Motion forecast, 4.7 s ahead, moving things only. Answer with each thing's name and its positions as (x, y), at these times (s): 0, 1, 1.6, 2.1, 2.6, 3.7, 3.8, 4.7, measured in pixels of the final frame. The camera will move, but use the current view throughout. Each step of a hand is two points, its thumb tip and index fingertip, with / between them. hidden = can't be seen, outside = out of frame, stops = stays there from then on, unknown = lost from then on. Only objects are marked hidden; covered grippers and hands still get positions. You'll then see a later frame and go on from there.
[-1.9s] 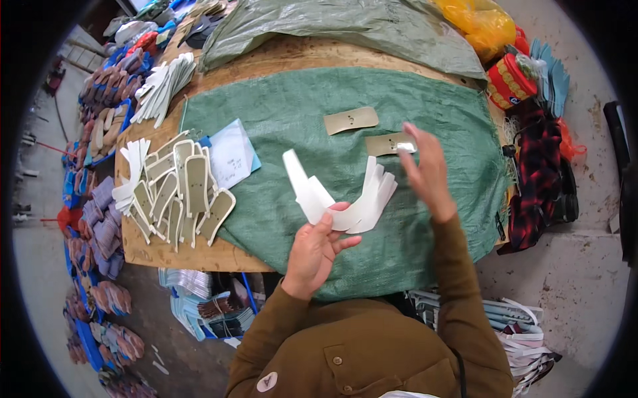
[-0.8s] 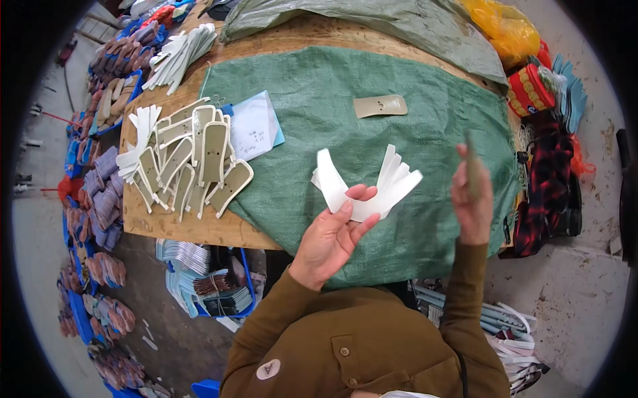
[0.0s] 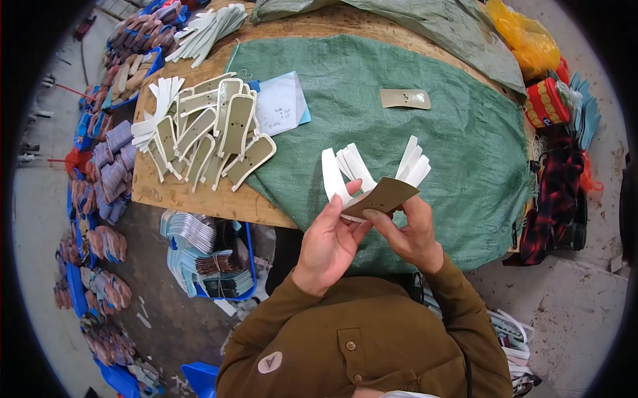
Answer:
olive green sandal strap: (381, 199) (374, 224) (369, 214) (379, 213) (369, 201) (358, 222) (361, 221) (361, 205)
white U-shaped strip: (348, 203) (353, 198) (354, 205) (359, 241) (347, 232) (361, 190) (361, 190) (360, 239)
left hand: (334, 195)/(359, 184) (345, 205)/(348, 196) (344, 211)/(357, 195) (368, 208)/(372, 195) (351, 174)/(361, 182) (350, 214)/(346, 212) (354, 213)/(348, 212) (371, 216)/(371, 208)
right hand: (372, 212)/(373, 188) (384, 225)/(382, 212) (376, 221)/(379, 208) (368, 235)/(365, 211) (364, 223)/(362, 192) (372, 192)/(365, 187) (368, 197)/(364, 190) (389, 195)/(375, 197)

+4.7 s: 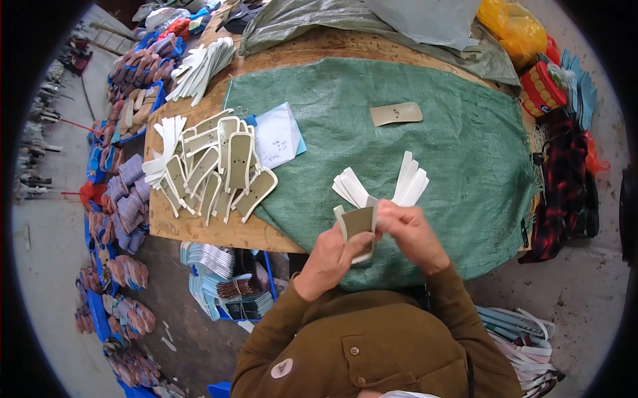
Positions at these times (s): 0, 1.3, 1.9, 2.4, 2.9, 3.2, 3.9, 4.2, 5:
olive green sandal strap: (359, 227) (386, 276) (380, 263) (387, 230) (370, 218) (368, 242) (348, 228) (326, 209) (271, 161)
white U-shaped strip: (361, 259) (409, 279) (410, 261) (407, 226) (382, 205) (371, 206) (344, 209) (327, 188) (284, 137)
left hand: (369, 236)/(370, 228) (366, 281)/(356, 273) (370, 267)/(365, 273) (379, 239)/(382, 242) (345, 216)/(380, 247) (371, 239)/(383, 254) (342, 235)/(346, 246) (260, 175)/(237, 146) (363, 227)/(359, 212)
right hand: (384, 214)/(371, 218) (372, 261)/(373, 256) (376, 240)/(384, 239) (401, 196)/(387, 207) (388, 204)/(367, 179) (371, 210)/(366, 210) (369, 223)/(362, 202) (397, 222)/(398, 212) (391, 225)/(391, 217)

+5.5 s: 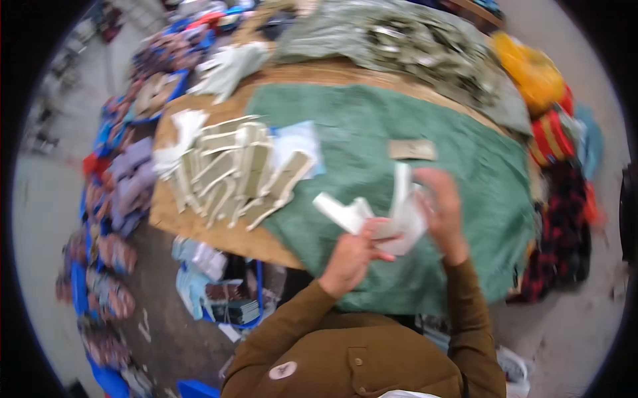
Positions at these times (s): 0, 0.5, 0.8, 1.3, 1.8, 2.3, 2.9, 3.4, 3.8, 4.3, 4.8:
olive green sandal strap: (412, 149) (436, 130) (506, 158) (421, 239) (401, 252) (401, 248) (389, 275) (376, 265) (377, 258) (372, 262) (389, 247)
white U-shaped strip: (384, 230) (393, 222) (404, 235) (367, 250) (369, 254) (369, 252) (360, 246) (363, 252) (363, 256) (360, 254) (386, 217)
left hand: (373, 223)/(389, 224) (378, 212)/(396, 216) (392, 214)/(412, 215) (353, 234)/(378, 232) (357, 239)/(384, 238) (357, 236)/(384, 236) (353, 241)/(351, 243) (359, 260)/(365, 253) (363, 254)/(361, 234) (346, 249)/(348, 246) (361, 238)/(377, 223)
right hand: (416, 201)/(421, 176) (446, 138)/(445, 128) (517, 157)/(502, 148) (408, 254)/(411, 232) (390, 263)/(386, 242) (390, 260)/(386, 239) (391, 273)/(390, 259) (381, 271)/(380, 253) (384, 263)/(384, 251) (381, 267)/(381, 255) (383, 265)/(387, 242)

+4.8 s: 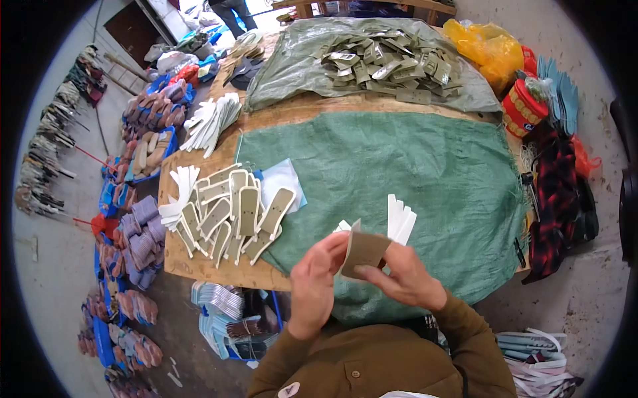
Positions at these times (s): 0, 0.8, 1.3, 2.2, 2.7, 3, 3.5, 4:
olive green sandal strap: (364, 255) (354, 276) (361, 258) (354, 267) (360, 263) (354, 252) (367, 260) (358, 266)
white U-shaped strip: (354, 229) (341, 303) (354, 285) (355, 246) (360, 249) (351, 245) (366, 251) (362, 298)
left hand: (329, 251)/(347, 236) (340, 246)/(356, 242) (352, 267)/(357, 260) (346, 269)/(342, 257) (347, 264)/(346, 259) (348, 261)/(341, 255) (359, 270)/(355, 262) (360, 269)/(367, 253)
right hand: (364, 272)/(362, 251) (356, 289)/(352, 272) (358, 278)/(353, 259) (356, 248)/(350, 246) (378, 245)/(362, 248) (409, 218)/(390, 217) (387, 237)/(371, 246) (373, 248)/(366, 257)

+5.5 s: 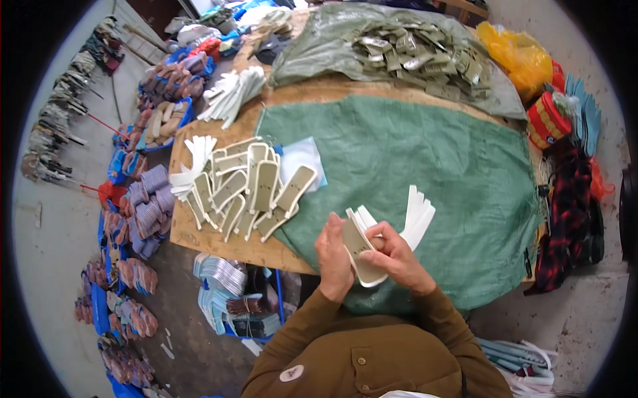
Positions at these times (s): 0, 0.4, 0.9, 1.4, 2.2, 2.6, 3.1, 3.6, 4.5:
olive green sandal strap: (361, 252) (374, 272) (372, 255) (374, 268) (376, 251) (379, 266) (373, 263) (369, 263) (235, 165)
white U-shaped strip: (373, 284) (399, 296) (404, 271) (411, 267) (389, 228) (388, 237) (378, 235) (374, 236) (241, 143)
left hand: (328, 216)/(349, 222) (362, 266)/(358, 258) (359, 246)/(353, 243) (363, 268)/(366, 263) (379, 254)/(383, 245) (368, 254)/(392, 272) (374, 265)/(386, 271) (369, 261)/(381, 265) (378, 265)/(379, 249)
right hand: (365, 256)/(364, 239) (380, 269)/(373, 258) (385, 241)/(388, 241) (382, 245)/(394, 244) (395, 236)/(377, 216) (397, 233)/(388, 232) (382, 240)/(375, 234) (379, 245)/(370, 228) (403, 245)/(403, 240)

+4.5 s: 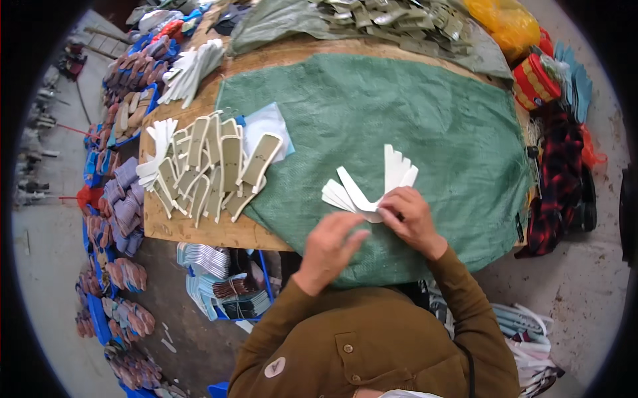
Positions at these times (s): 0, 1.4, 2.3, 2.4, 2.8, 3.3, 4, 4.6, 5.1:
bunch of white U-shaped strips: (371, 211) (385, 207) (373, 212) (363, 219) (215, 175) (164, 137) stops
left hand: (360, 235)/(360, 217) (364, 206)/(380, 201) (363, 226)/(374, 218) (362, 231)/(370, 221) (179, 174)/(182, 162) (165, 161)/(164, 154) (349, 185)/(351, 164) (414, 124)/(405, 105) (442, 119)/(434, 103)
right hand: (387, 211)/(386, 205) (441, 187)/(439, 175) (381, 231)/(391, 221) (375, 243)/(386, 231) (374, 206)/(373, 207) (367, 215)/(369, 213) (413, 206)/(408, 201) (507, 174)/(504, 174) (492, 49)/(500, 38)

